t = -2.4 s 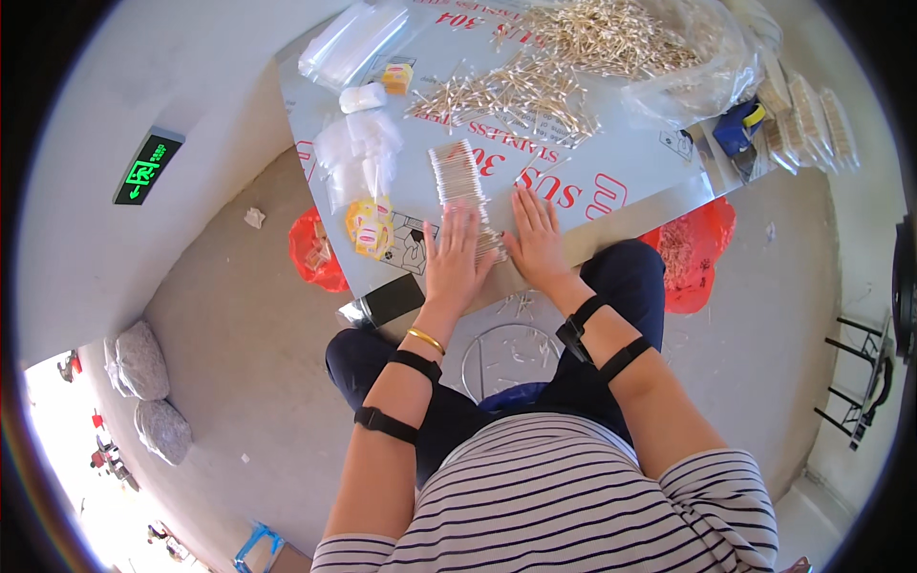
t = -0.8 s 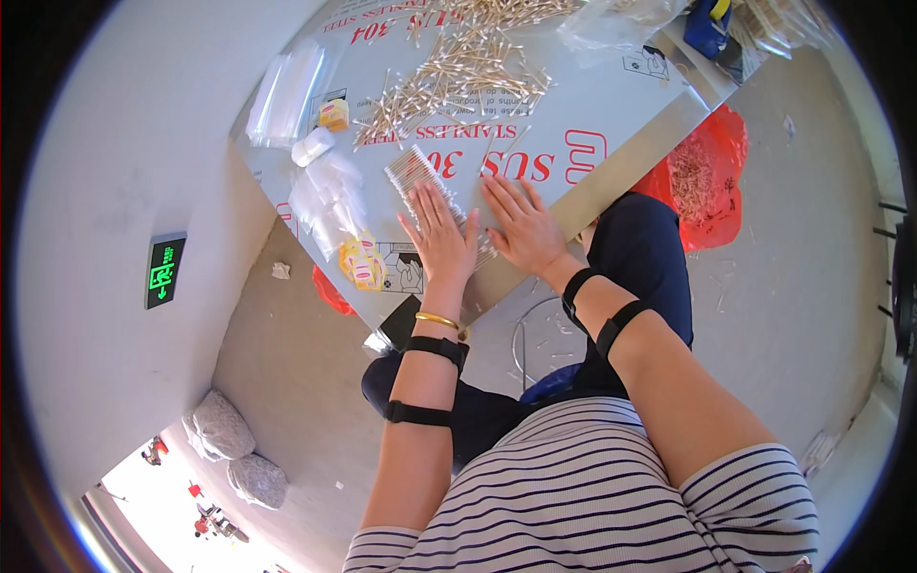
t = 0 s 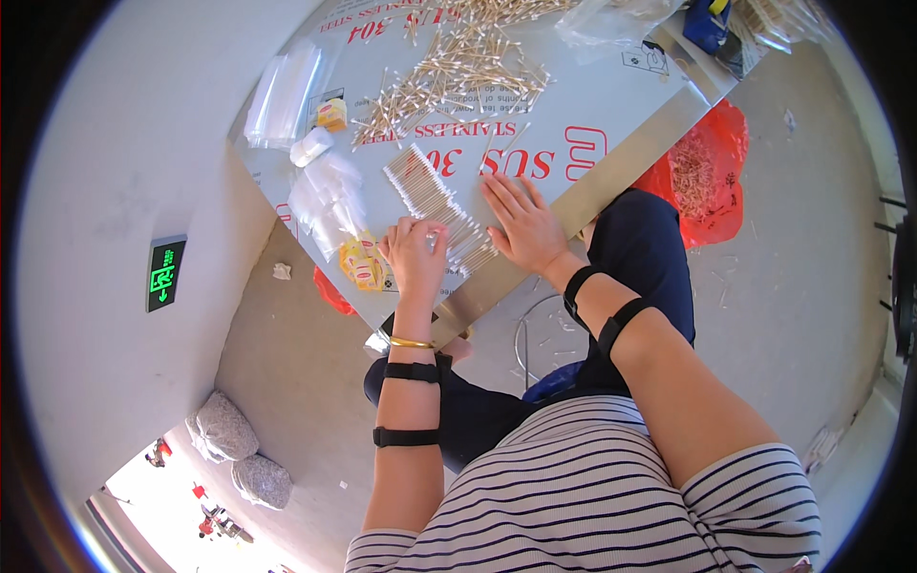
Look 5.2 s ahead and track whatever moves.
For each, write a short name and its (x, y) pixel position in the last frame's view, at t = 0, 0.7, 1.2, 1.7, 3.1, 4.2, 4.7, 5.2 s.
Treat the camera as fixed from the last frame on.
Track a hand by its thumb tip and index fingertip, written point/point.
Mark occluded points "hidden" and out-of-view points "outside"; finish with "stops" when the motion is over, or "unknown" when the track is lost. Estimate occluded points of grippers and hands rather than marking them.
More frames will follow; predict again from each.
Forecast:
single cotton swab: hidden hidden hidden hidden hidden (467, 378) (479, 350) (482, 266)
left hand: (444, 235)/(441, 231) (445, 233)/(441, 229) (463, 312)/(448, 289) (490, 334)/(463, 301) (497, 330)/(469, 302) (456, 382)/(461, 367) (458, 355)/(457, 359) (479, 309)/(467, 302)

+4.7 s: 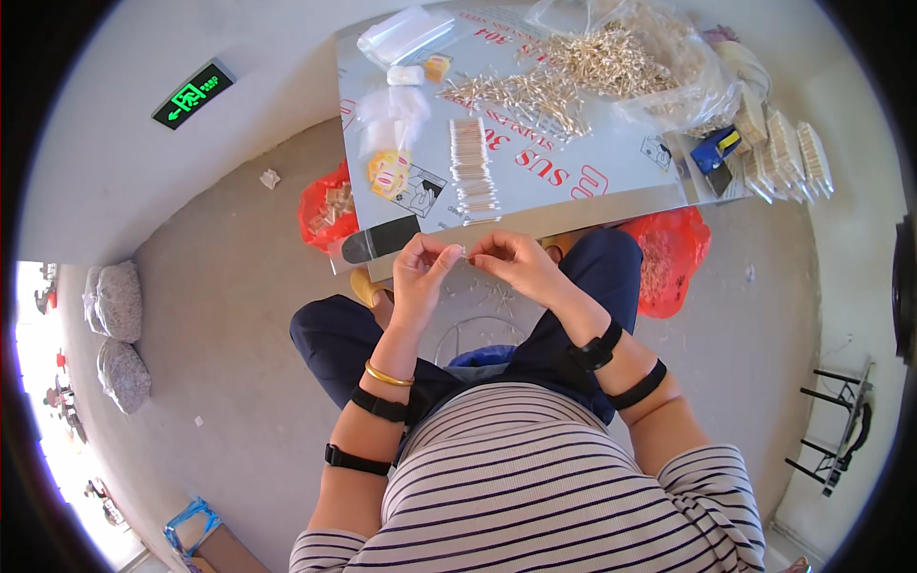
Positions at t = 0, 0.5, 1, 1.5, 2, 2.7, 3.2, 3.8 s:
single cotton swab: (468, 256) (481, 222) hidden hidden hidden hidden hidden hidden
left hand: (455, 248)/(448, 254) (465, 249)/(451, 247) (455, 267)/(447, 263) (454, 264)/(447, 263) stops
right hand: (473, 260)/(471, 257) (495, 226)/(496, 224) (479, 252)/(477, 214) (476, 258)/(480, 217) (471, 249)/(477, 212) (469, 240)/(478, 213) (465, 238)/(468, 213) (468, 231)/(467, 211)

